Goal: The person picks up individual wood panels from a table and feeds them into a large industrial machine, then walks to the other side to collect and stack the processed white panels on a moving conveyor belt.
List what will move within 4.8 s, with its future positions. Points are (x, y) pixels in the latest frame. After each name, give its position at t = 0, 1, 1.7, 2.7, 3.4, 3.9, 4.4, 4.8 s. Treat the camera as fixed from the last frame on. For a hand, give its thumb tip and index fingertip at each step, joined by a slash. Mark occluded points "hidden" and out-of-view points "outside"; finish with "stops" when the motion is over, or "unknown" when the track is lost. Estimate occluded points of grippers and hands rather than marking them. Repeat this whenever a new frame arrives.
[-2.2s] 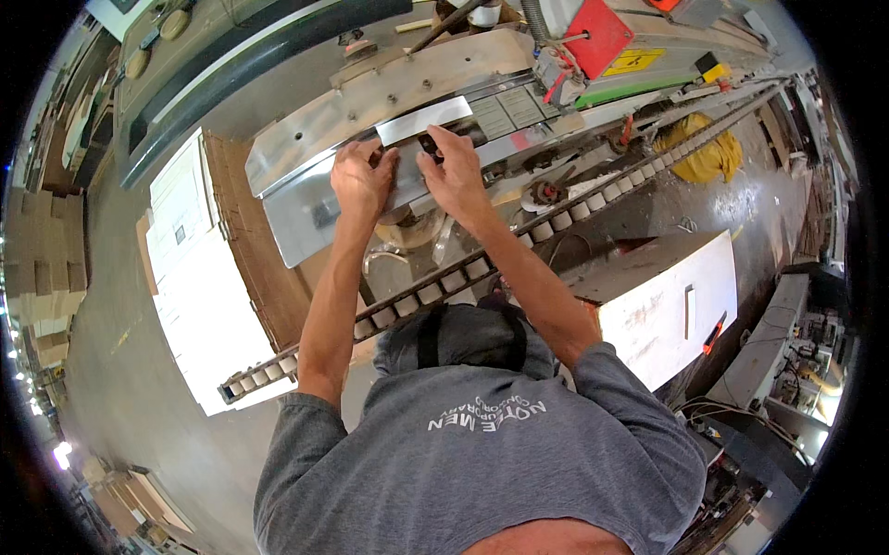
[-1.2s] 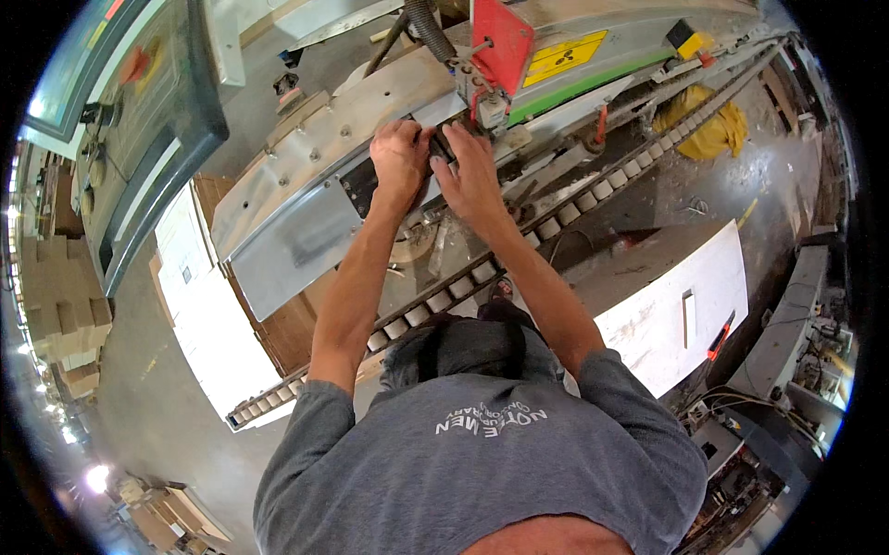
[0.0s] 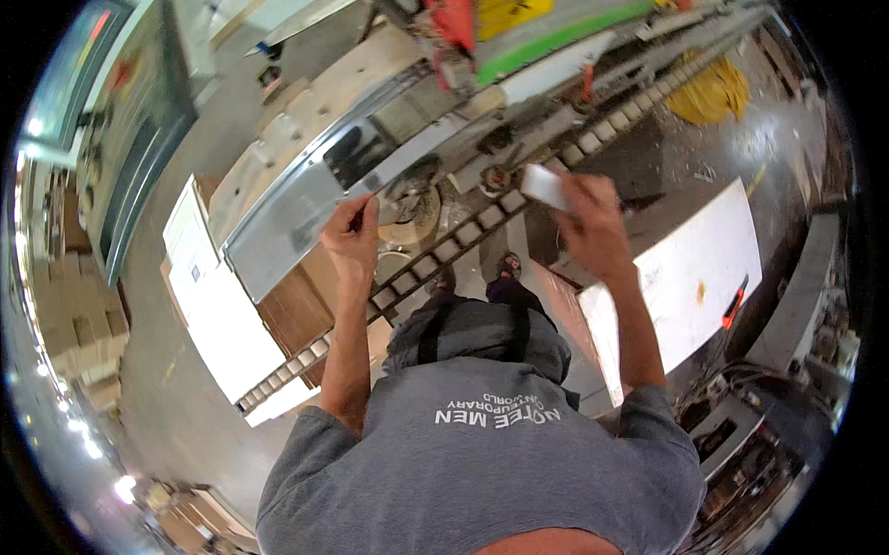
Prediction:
small white wood panel: (549, 189) (314, 156) (391, 90) hidden hidden hidden hidden hidden
left hand: (368, 203)/(367, 199) (305, 188)/(294, 188) (379, 122)/(369, 126) (495, 280)/(497, 272) (613, 460)/(620, 453) (721, 553)/(737, 550) unknown
right hand: (562, 217)/(563, 179) (328, 189)/(329, 156) (395, 126)/(404, 96) (556, 275)/(562, 253) (548, 436)/(556, 429) (630, 465)/(637, 460) (600, 447)/(601, 452) (685, 400)/(681, 403)

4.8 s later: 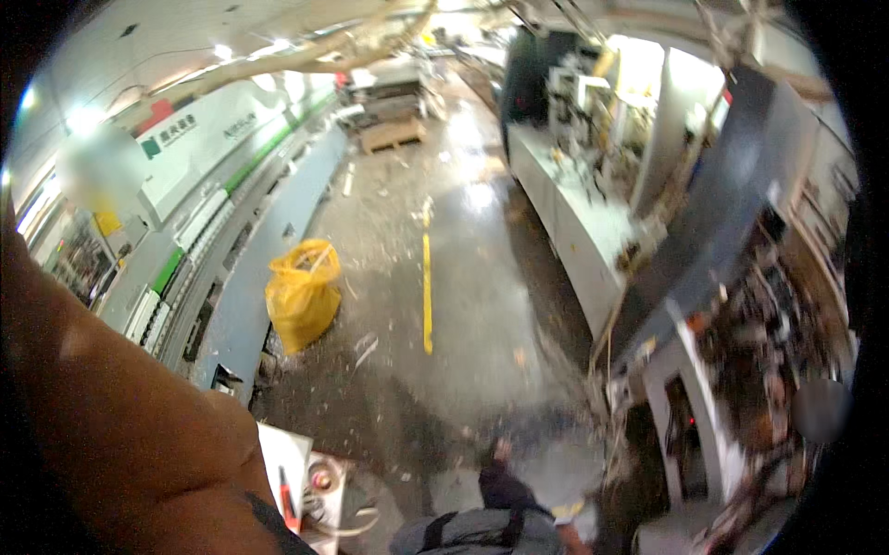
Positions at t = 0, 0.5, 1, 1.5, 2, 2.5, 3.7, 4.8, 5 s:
left hand: (204, 419)/(126, 329) (440, 72)/(428, 50) (453, 41)/(447, 32) (465, 29)/(460, 23) (453, 49)/(448, 45) (444, 57)/(441, 55) (428, 43)/(425, 42) (433, 147)/(432, 150) (433, 142)/(434, 142)
right hand: (547, 507)/(549, 513) (536, 218)/(530, 212) (569, 100)/(568, 98) (524, 80)/(522, 79) (500, 45)/(499, 44) (486, 59)/(485, 59) (444, 77)/(444, 77) (458, 120)/(459, 122) (444, 105)/(444, 107)

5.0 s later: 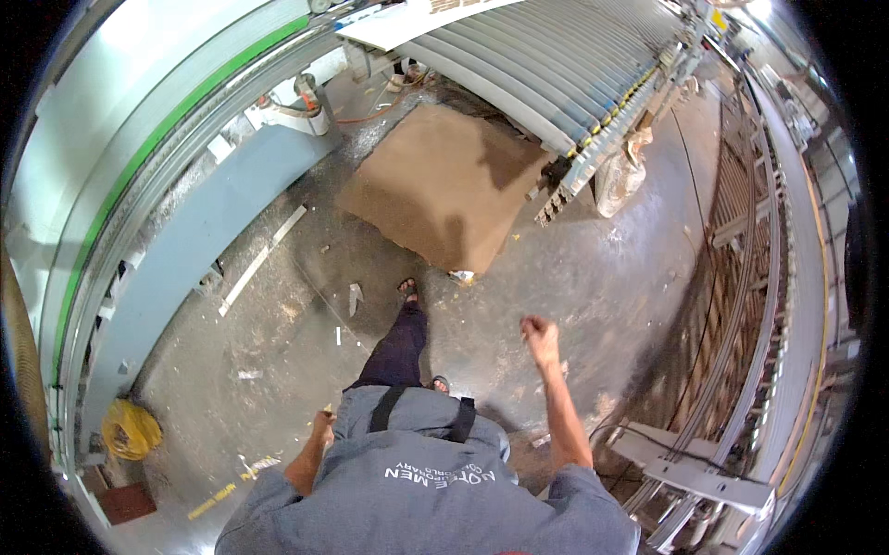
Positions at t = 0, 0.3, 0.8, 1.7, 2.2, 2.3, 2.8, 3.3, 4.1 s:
left hand: (336, 408)/(341, 406) (358, 322)/(356, 319) (360, 198)/(364, 195) (311, 23)/(303, 17) outside outside outside outside/(373, 3) (322, 294)/(319, 294)
right hand: (526, 322)/(523, 323) (540, 150)/(561, 126) (519, 134)/(523, 96) (517, 128)/(519, 92) (524, 138)/(523, 101) (530, 140)/(533, 105) (514, 140)/(518, 106) stops

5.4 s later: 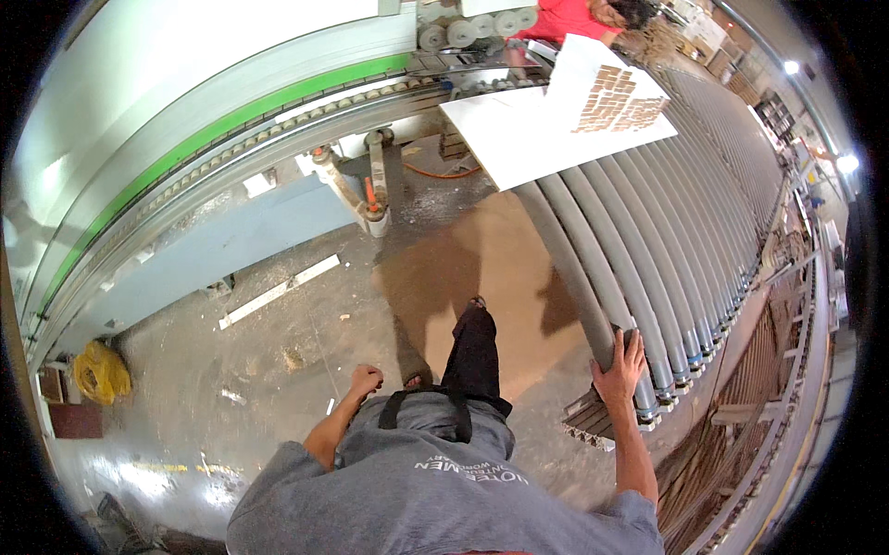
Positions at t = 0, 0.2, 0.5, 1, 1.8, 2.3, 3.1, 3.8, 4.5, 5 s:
left hand: (381, 376)/(384, 378) (381, 376)/(383, 378) (382, 372)/(384, 375) (384, 368)/(386, 372) (390, 359)/(391, 362) (398, 349)/(399, 350) (450, 213)/(452, 221) (491, 164)/(493, 170) (493, 162)/(489, 163) (487, 162)/(483, 162)

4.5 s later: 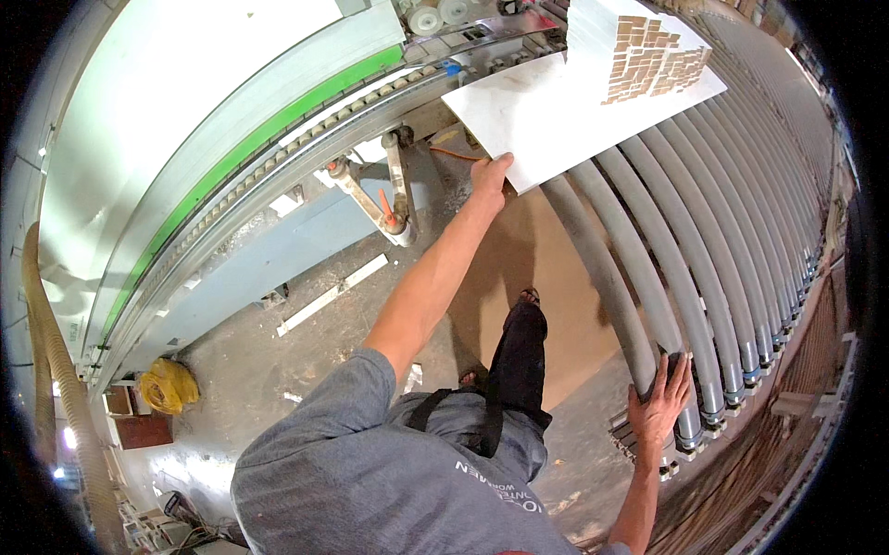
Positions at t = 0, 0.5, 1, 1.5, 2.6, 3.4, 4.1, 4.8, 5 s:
large white board with stacked white panels: (597, 90) (589, 85) (595, 90) (597, 93) (557, 110) (580, 98) (583, 94) (574, 107) (563, 119)
left hand: (511, 153)/(510, 155) (506, 154)/(504, 152) (510, 153)/(509, 155) (510, 158)/(508, 158) (450, 213)/(446, 207) (397, 192)/(397, 205) (380, 183)/(380, 203) (374, 161)/(374, 183) (361, 172)/(362, 195)
right hand: (638, 392)/(672, 353) (636, 391)/(668, 353) (638, 390)/(668, 355) (638, 391)/(670, 356) (650, 383)/(675, 352) (699, 92)/(700, 88) (686, 80)/(691, 66) (693, 81)/(701, 103) (694, 86)/(700, 109)

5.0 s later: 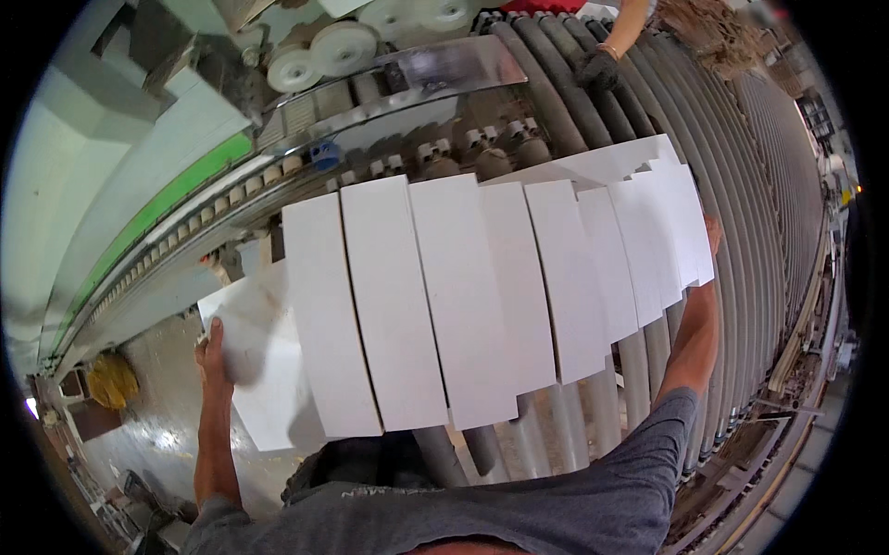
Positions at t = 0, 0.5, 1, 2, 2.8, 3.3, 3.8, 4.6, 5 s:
large white board with stacked white panels: (465, 298) (425, 346) (376, 383) (280, 473) (220, 463) (198, 465) (173, 462) (128, 452) (112, 443)
left hand: (217, 320)/(229, 323) (205, 349)/(220, 358) (201, 390)/(216, 398) (237, 514)/(253, 516) (264, 545)/(279, 544) (266, 551)/(279, 548) (255, 552)/(266, 549) (182, 518)/(195, 518) (159, 508)/(172, 508)
right hand: (698, 208)/(691, 233) (693, 228)/(685, 252) (678, 251)/(671, 271) (330, 285)/(367, 275) (150, 313)/(161, 300) (127, 357)/(132, 345) (114, 379)/(117, 368) (80, 380)/(86, 373) (59, 356)/(65, 345)

